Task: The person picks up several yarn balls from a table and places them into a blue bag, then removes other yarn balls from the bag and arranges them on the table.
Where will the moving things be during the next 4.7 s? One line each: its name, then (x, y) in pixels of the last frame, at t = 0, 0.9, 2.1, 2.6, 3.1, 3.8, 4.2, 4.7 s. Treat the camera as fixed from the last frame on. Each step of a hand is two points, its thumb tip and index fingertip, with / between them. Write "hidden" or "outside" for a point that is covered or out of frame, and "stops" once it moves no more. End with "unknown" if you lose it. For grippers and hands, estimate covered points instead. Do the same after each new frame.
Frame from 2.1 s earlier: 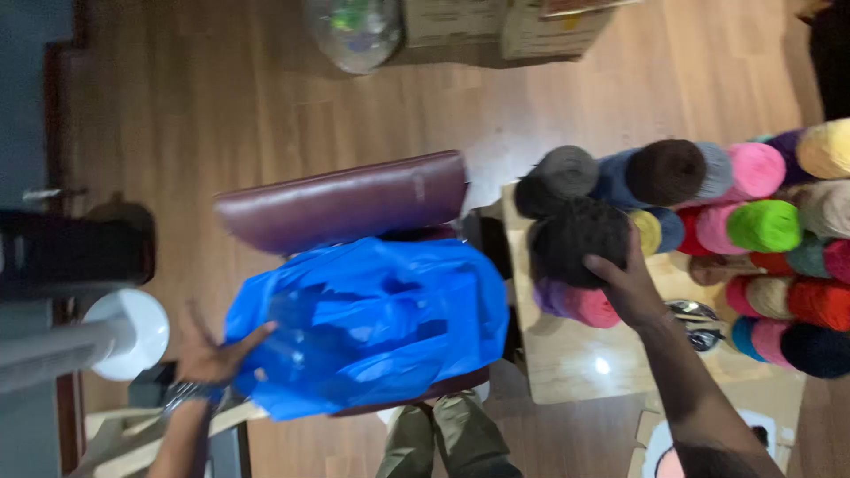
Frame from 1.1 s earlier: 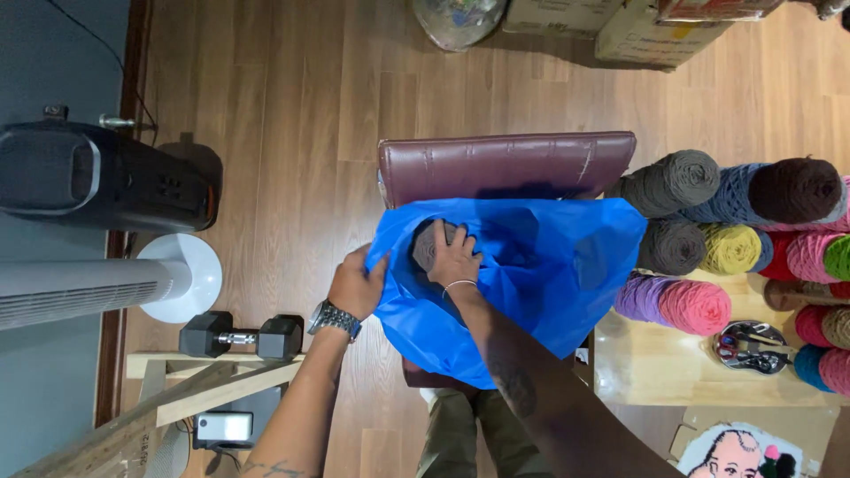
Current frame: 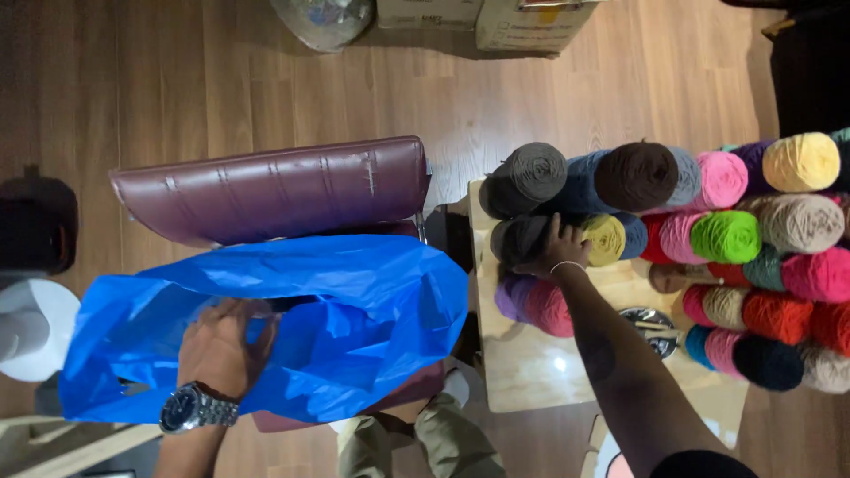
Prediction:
blue plastic bag: (272, 329) (280, 319) (200, 335) (206, 358) (260, 352) (260, 332) (256, 331) (278, 317)
charcoal yarn ball: (530, 240) (522, 225) (295, 331) (263, 350) (280, 330) stops
left hand: (273, 321)/(263, 311) (195, 295)/(192, 266) (74, 392)/(75, 309) (57, 369)/(38, 309) (127, 372)/(58, 311) (315, 347)/(293, 333) (321, 364)/(292, 351) (334, 382)/(307, 377)
right hand: (516, 273)/(558, 211) (522, 251)/(548, 191) (287, 325)/(252, 310) (255, 386)/(240, 317) (599, 184)/(683, 153) (498, 183)/(522, 161) (488, 245)/(533, 209) (487, 249)/(525, 209)

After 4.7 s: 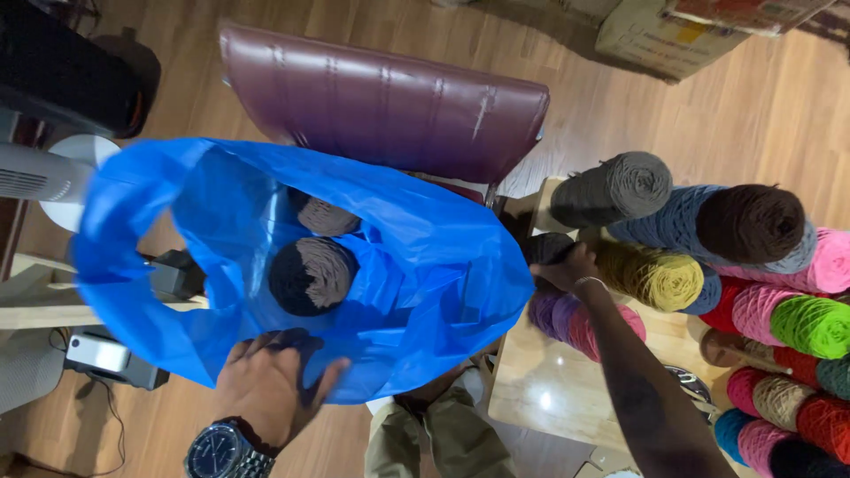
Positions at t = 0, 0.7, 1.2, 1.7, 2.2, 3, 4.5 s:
blue plastic bag: (305, 272) (339, 284) (297, 288) (284, 298) (329, 285) (370, 281) (337, 283)
charcoal yarn ball: (312, 275) (312, 275) (312, 275) (312, 275) (301, 270) (334, 253) hidden
charcoal yarn ball: (549, 255) (342, 297) (355, 264) (383, 212) (377, 220) stops
gray yarn ball: (632, 186) (632, 186) (632, 186) (632, 186) (632, 186) (632, 186) (654, 192)
left hand: (342, 365)/(314, 347) (329, 445)/(345, 437) (292, 445)/(319, 429) (296, 445)/(312, 434) (326, 330)/(345, 302) (335, 315)/(382, 240) (345, 271)/(342, 223)
right hand: (536, 272)/(591, 242) (353, 333)/(380, 244) (363, 280)/(399, 212) (378, 243)/(420, 178) (382, 250)/(400, 195) (432, 284)/(430, 286) (615, 215)/(654, 202)

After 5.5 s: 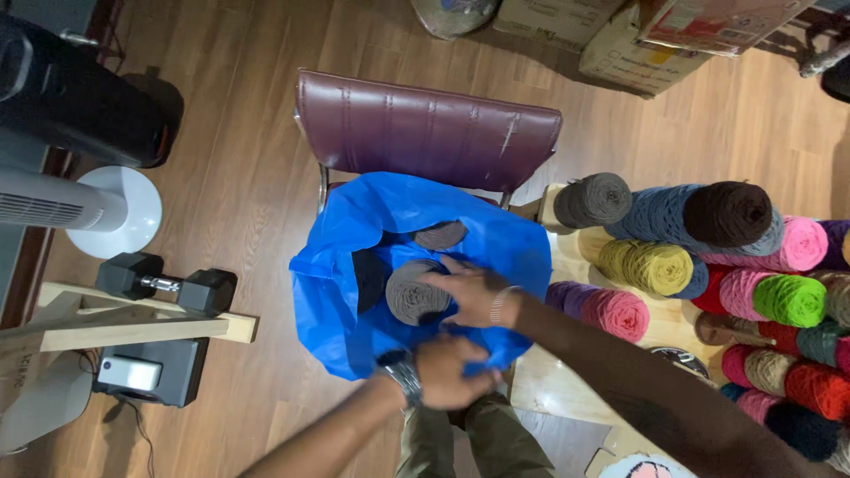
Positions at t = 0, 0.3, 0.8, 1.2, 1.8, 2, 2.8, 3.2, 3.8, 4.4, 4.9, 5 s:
blue plastic bag: (418, 276) (415, 282) (412, 260) (403, 261) (411, 264) (431, 258) (431, 258) (431, 258) (421, 254) (460, 246) (409, 239) (409, 239)
charcoal yarn ball: (440, 235) (440, 235) (440, 235) (440, 235) (440, 235) (440, 224) (439, 220) (432, 228) (420, 231) stops
gray yarn ball: (602, 199) (602, 199) (601, 196) (605, 187) (451, 241) (489, 245) (511, 235) (484, 233) (500, 232) (483, 234) (470, 235) (470, 235)
left hand: (494, 380)/(482, 378) (407, 263)/(423, 235) (387, 177)/(418, 154) (359, 187)/(378, 157) (373, 179)/(401, 172) (417, 239)/(418, 233) (435, 256)/(468, 204) (455, 268)/(459, 192) (496, 270)/(509, 203) (489, 243)/(485, 218) (447, 250)/(465, 204) (434, 280)/(428, 224)
right hand: (447, 327)/(418, 278) (594, 200)/(588, 196) (580, 213)/(620, 196) (604, 208)/(625, 207) (474, 270)/(473, 260) (490, 274)/(515, 244) (502, 266)/(527, 237) (493, 270)/(511, 224) (557, 258)/(547, 258) (602, 272)/(583, 267) (607, 232)/(612, 229) (583, 227)/(606, 216)

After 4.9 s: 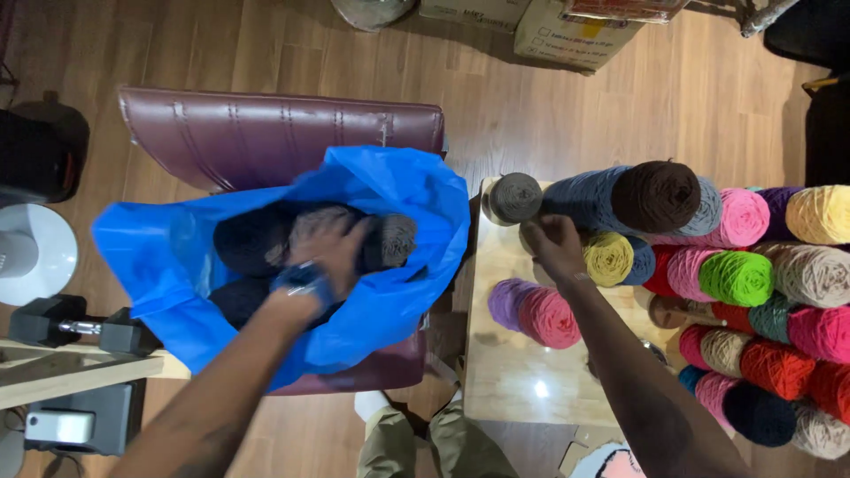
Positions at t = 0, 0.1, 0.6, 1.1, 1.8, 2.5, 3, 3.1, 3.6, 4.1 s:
blue plastic bag: (292, 266) (292, 266) (302, 282) (322, 297) (334, 295) (330, 298) (331, 300) (327, 297) (285, 300) (306, 300)
gray yarn ball: (513, 199) (513, 199) (509, 200) (367, 245) (385, 320) (410, 320) (407, 319) (404, 319) (393, 297) (393, 297)
left hand: (353, 267)/(366, 214) (337, 304)/(326, 241) (318, 380)/(315, 312) (370, 374)/(377, 327) (362, 350)/(360, 326) (392, 333)/(404, 304) (392, 318)/(394, 296) (380, 318)/(387, 287) (151, 407)/(125, 380) (42, 322)/outside
right hand: (533, 227)/(540, 222) (515, 221)/(539, 207) (489, 211)/(523, 182) (433, 231)/(372, 198) (375, 365)/(375, 280) (467, 340)/(466, 350) (483, 346)/(482, 366) (491, 336)/(482, 346) (390, 321)/(412, 306) (388, 354)/(428, 299)

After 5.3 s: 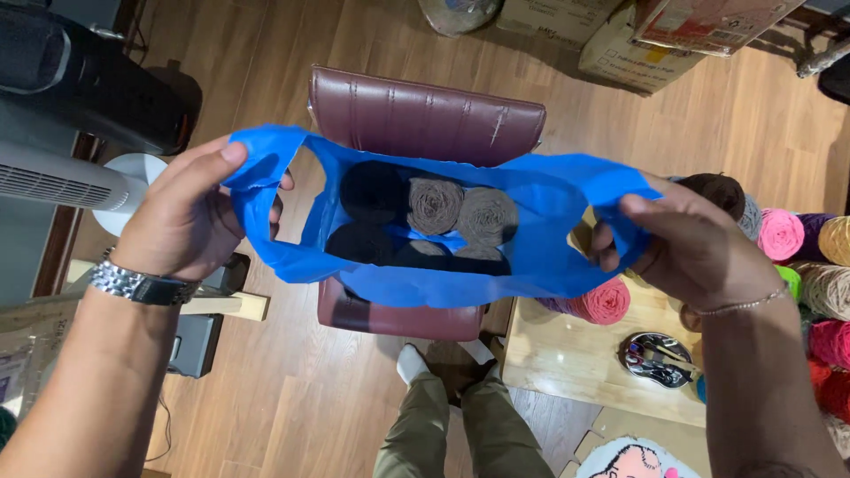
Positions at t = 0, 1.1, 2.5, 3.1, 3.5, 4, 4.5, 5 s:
blue plastic bag: (432, 226) (431, 241) (504, 247) (504, 247) (436, 233) (413, 223) (431, 241) (442, 232)
dark brown yarn ball: (713, 195) (713, 195) (718, 219) (674, 142) (387, 217) (368, 205) (372, 199) (377, 193)
slate blue yarn ball: (670, 210) (670, 210) (670, 210) (670, 210) (670, 210) (670, 210) (670, 210) (690, 208)
left hand: (231, 149)/(275, 156) (328, 240)/(321, 178) (504, 216)/(484, 198) (416, 210)/(396, 190) (307, 202)/(302, 168) (264, 179)/(275, 158) (440, 185)/(428, 184) (512, 172)/(506, 173)
right hand: (641, 206)/(614, 213) (463, 331)/(446, 300) (702, 228)/(781, 200) (685, 161)/(700, 100) (385, 243)/(375, 178) (367, 224)/(359, 181) (651, 182)/(666, 171) (657, 233)/(697, 175)

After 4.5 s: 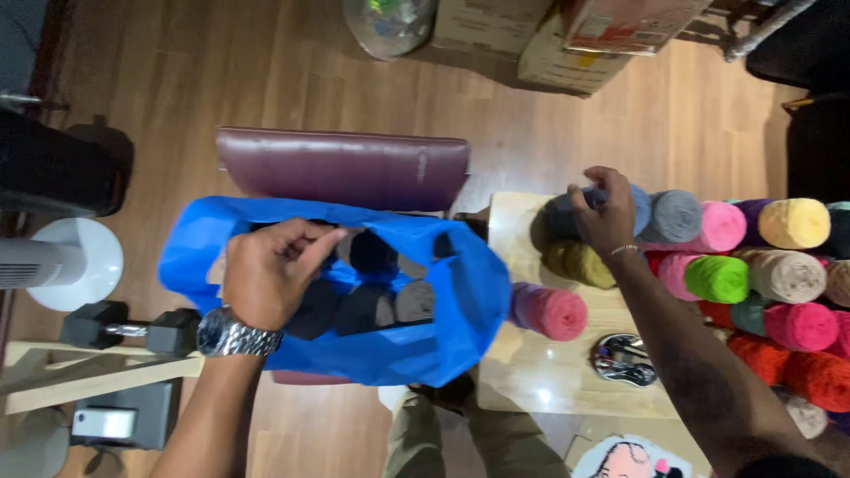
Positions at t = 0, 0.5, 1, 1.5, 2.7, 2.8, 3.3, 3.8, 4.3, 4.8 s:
blue plastic bag: (339, 292) (358, 276) (358, 276) (336, 269) (409, 257) (409, 257) (362, 260) (365, 268) stops
slate blue yarn ball: (622, 210) (625, 202) (560, 163) (355, 238) (364, 237) stops
slate blue yarn ball: (576, 214) (576, 214) (576, 214) (576, 214) (587, 205) (587, 203) (532, 153) (436, 253) (420, 249) (409, 243)
left hand: (336, 235)/(326, 233) (416, 208)/(411, 208) (416, 255)/(403, 241) (440, 304)/(428, 282) (515, 202)/(502, 202) (499, 201)/(486, 203) (529, 256)/(480, 214) (541, 303)/(506, 252) (479, 306)/(476, 298) (490, 315)/(492, 302)
right hand: (573, 189)/(586, 176) (599, 229)/(627, 168) (577, 178)/(559, 144) (360, 278)/(338, 207) (566, 229)/(598, 173) (568, 228)/(592, 175) (545, 172)/(536, 115) (427, 278)/(412, 216) (417, 282)/(407, 211) (413, 276)/(387, 205)

